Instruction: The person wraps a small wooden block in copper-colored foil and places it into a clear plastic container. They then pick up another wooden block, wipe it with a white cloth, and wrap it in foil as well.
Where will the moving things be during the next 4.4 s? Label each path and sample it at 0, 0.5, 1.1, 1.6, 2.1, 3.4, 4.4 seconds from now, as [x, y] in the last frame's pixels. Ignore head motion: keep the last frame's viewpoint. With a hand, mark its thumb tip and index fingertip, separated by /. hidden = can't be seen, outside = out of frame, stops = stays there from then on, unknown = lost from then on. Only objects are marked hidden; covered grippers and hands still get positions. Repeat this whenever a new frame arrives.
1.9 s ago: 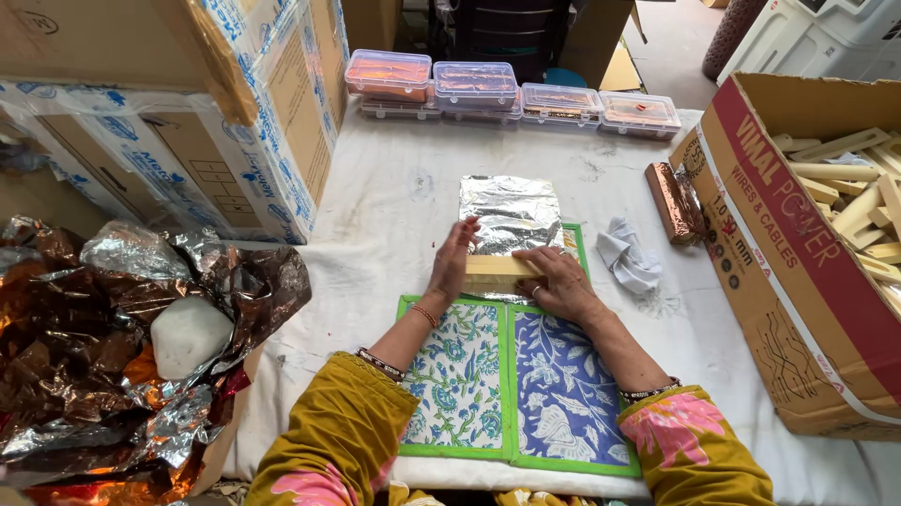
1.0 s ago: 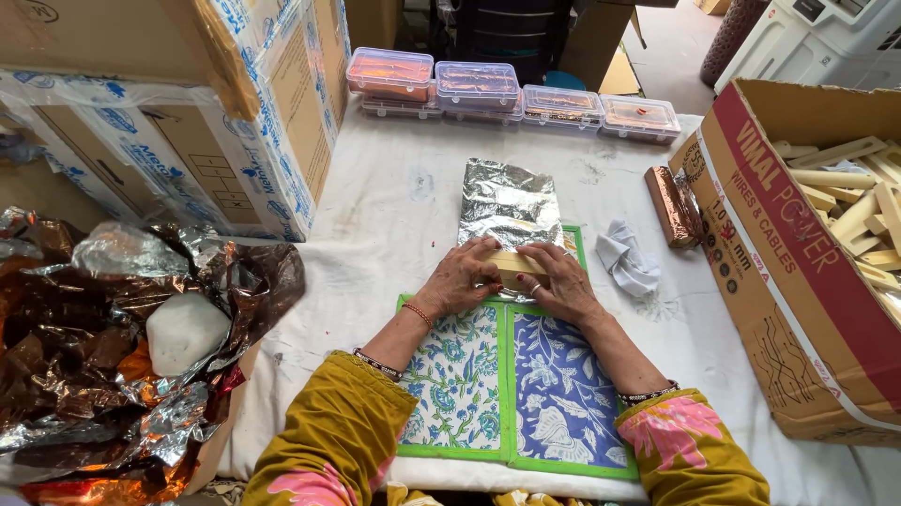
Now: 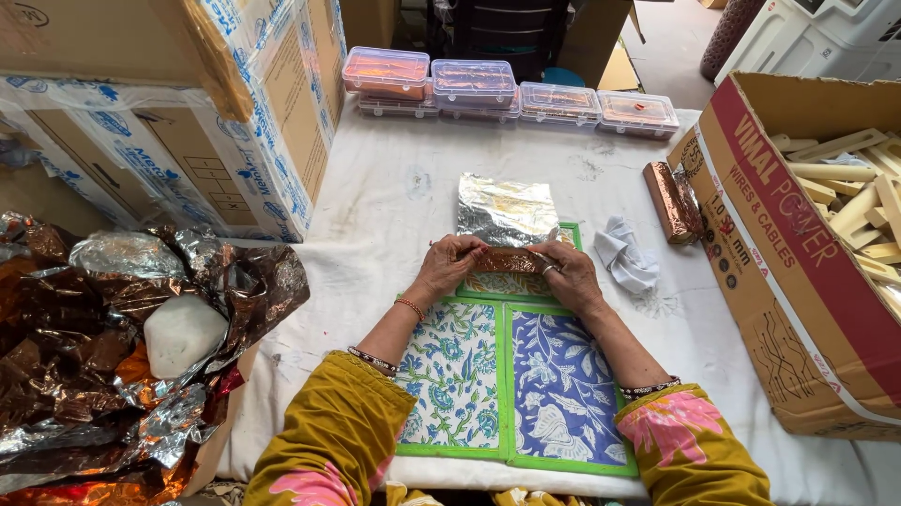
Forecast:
copper and silver foil wrapper: [507, 225] [513, 225] [514, 236] [509, 235] [507, 241] [508, 239] [510, 251]
left hand: [483, 250]/[484, 249] [493, 259]/[493, 239] [492, 271]/[491, 251] [485, 261]/[488, 247] [483, 253]/[479, 248] stops
right hand: [537, 262]/[529, 248] [540, 254]/[540, 259] [581, 254]/[574, 241] [536, 266]/[534, 254] [539, 256]/[540, 260] stops

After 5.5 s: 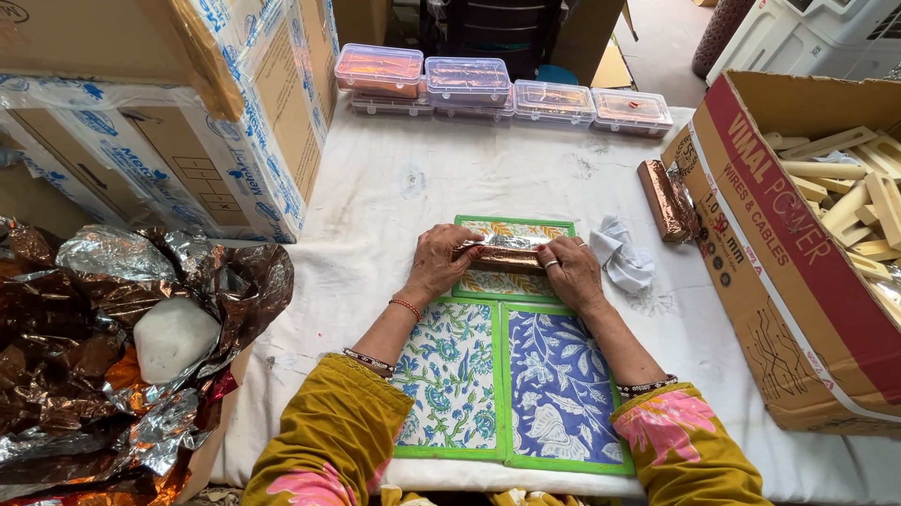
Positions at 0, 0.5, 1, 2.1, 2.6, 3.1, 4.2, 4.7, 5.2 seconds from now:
copper and silver foil wrapper: [507, 253] [504, 260] [507, 259] [507, 256] [505, 262] [511, 258] [503, 258] [506, 250] [546, 198]
left hand: [480, 251]/[480, 241] [478, 259]/[478, 248] [482, 253]/[481, 244] [486, 255]/[481, 245] [480, 257]/[477, 248] [480, 254]/[481, 250] [477, 253]/[477, 246] [481, 255]/[476, 234] [472, 249]/[474, 221]
right hand: [541, 247]/[544, 256] [535, 259]/[536, 249] [541, 247]/[544, 253] [539, 250]/[536, 247] [537, 256]/[536, 251] [549, 249]/[545, 239] [539, 271]/[533, 248] [535, 270]/[533, 237] [573, 227]/[588, 208]

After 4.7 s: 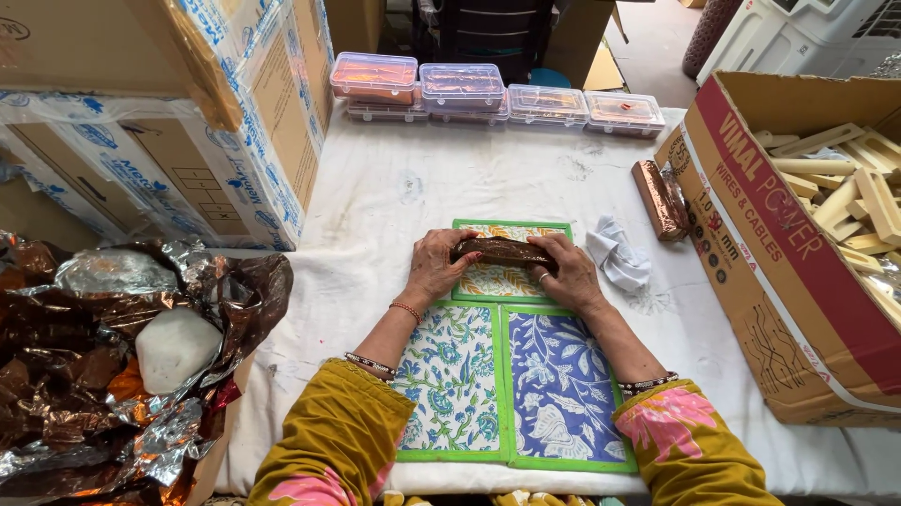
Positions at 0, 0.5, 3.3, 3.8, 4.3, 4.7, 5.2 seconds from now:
copper and silver foil wrapper: [504, 252] [543, 199] [661, 198] stops
white cloth: [618, 254] [618, 254] [618, 254] [618, 254] [618, 254] [618, 254] [538, 219]
clear plastic container with hinged lid: hidden hidden hidden [869, 290] [520, 243] [491, 240] [503, 251]
left hand: [479, 257]/[474, 237] [471, 252]/[473, 223] [481, 258]/[484, 251] [480, 256]/[482, 245] [484, 237]/[460, 199] [451, 227]/[424, 196] [482, 249]/[458, 201]
right hand: [534, 271]/[531, 239] [571, 228]/[584, 208] unknown

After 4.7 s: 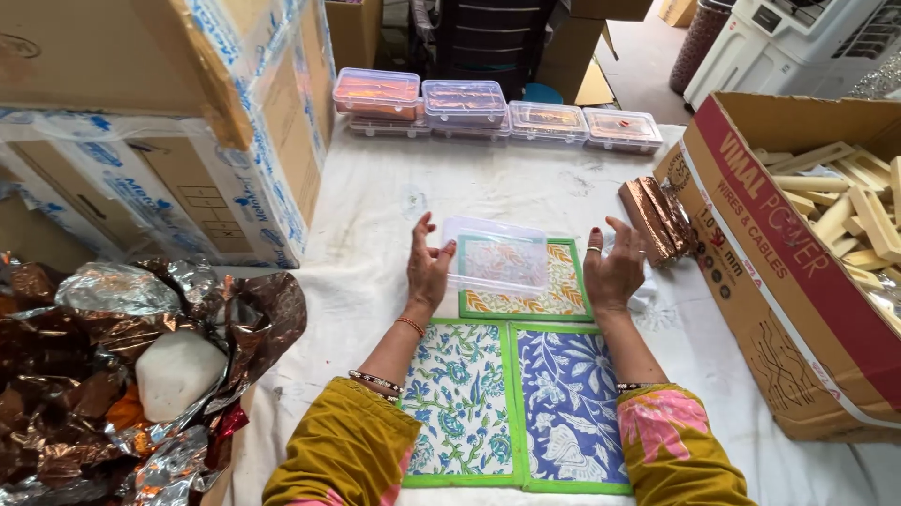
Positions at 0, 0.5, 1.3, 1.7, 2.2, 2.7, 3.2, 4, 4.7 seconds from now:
white cloth: [641, 288] [552, 243] hidden hidden [551, 241] [551, 257] [570, 251] [541, 275] [574, 260]
clear plastic container with hinged lid: [494, 256] [506, 267] [523, 268] [506, 270] [509, 270] [508, 265] [529, 284] [507, 230] [512, 243]
left hand: [454, 243]/[427, 211] [485, 265]/[461, 217] [485, 261]/[464, 223] [476, 263]/[459, 225] [490, 268]/[462, 220] [470, 258]/[457, 218] [489, 272]/[487, 232] [473, 245]/[463, 243] [468, 245]/[454, 228]
right hand: [596, 228]/[608, 220] [542, 235]/[550, 212] [482, 260]/[489, 230] [497, 245]/[508, 215] [555, 247]/[560, 223] [576, 241]/[555, 223] [594, 237]/[570, 220] [551, 248]/[547, 221] [563, 243]/[559, 228]

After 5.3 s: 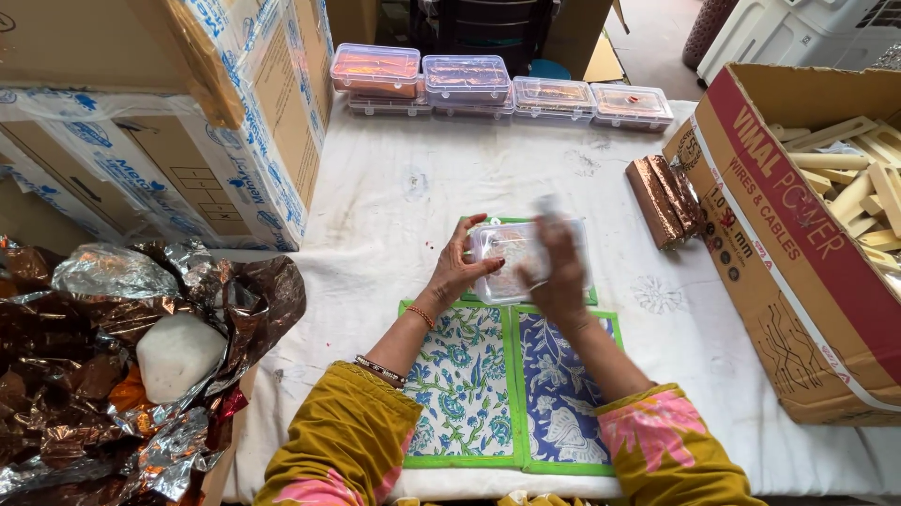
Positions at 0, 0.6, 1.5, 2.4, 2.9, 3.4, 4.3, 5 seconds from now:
white cloth: [549, 215] [565, 210] [552, 258] [555, 236] [580, 220] [602, 217] [612, 240] [612, 240]
clear plastic container with hinged lid: [521, 260] [525, 254] [500, 233] [492, 231] [525, 250] [490, 214] [507, 236] [514, 252]
left hand: [502, 262]/[486, 217] [501, 256]/[485, 227] [467, 235]/[450, 218] [458, 221]/[445, 202] [499, 252]/[469, 208] [459, 223]/[423, 202] [491, 252]/[449, 197] [457, 219]/[455, 224]
right hand: [513, 261]/[539, 218] [557, 230]/[568, 196] [561, 226]/[549, 208] [545, 232]/[537, 213] [593, 217]/[580, 206] [589, 219]/[599, 207] [552, 236]/[554, 218] [576, 226]/[582, 204]

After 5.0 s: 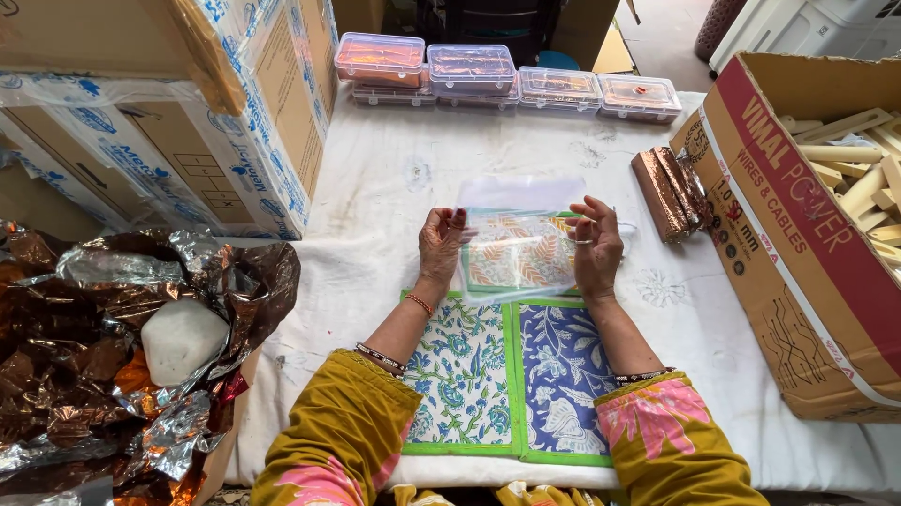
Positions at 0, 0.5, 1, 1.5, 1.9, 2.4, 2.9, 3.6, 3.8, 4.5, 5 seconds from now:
copper foil-wrapped block: [656, 197] [656, 197] [656, 197] [656, 197] [656, 197] [650, 188] [652, 192] [646, 194] [624, 192] [632, 196] [622, 200]
white cloth: [622, 235] [622, 235] [653, 250] [653, 229] [704, 258] [718, 297] stops
left hand: [461, 212]/[460, 218] [457, 211]/[454, 207] [475, 234]/[471, 203] [473, 236]/[466, 207] [470, 230]/[465, 207] [468, 223]/[463, 205] [469, 227]/[462, 206] [471, 228]/[463, 206] [472, 228]/[463, 206] [462, 217]/[452, 201] [466, 221]/[450, 199]
right hand: [582, 221]/[588, 198] [554, 236]/[554, 224] [583, 237]/[594, 218] [653, 256]/[638, 239] [705, 270]/[705, 269] [652, 223]/[675, 209] [662, 224]/[686, 217] [651, 226]/[668, 221] [643, 222]/[656, 219] [630, 225]/[653, 213] [657, 217]/[654, 209]

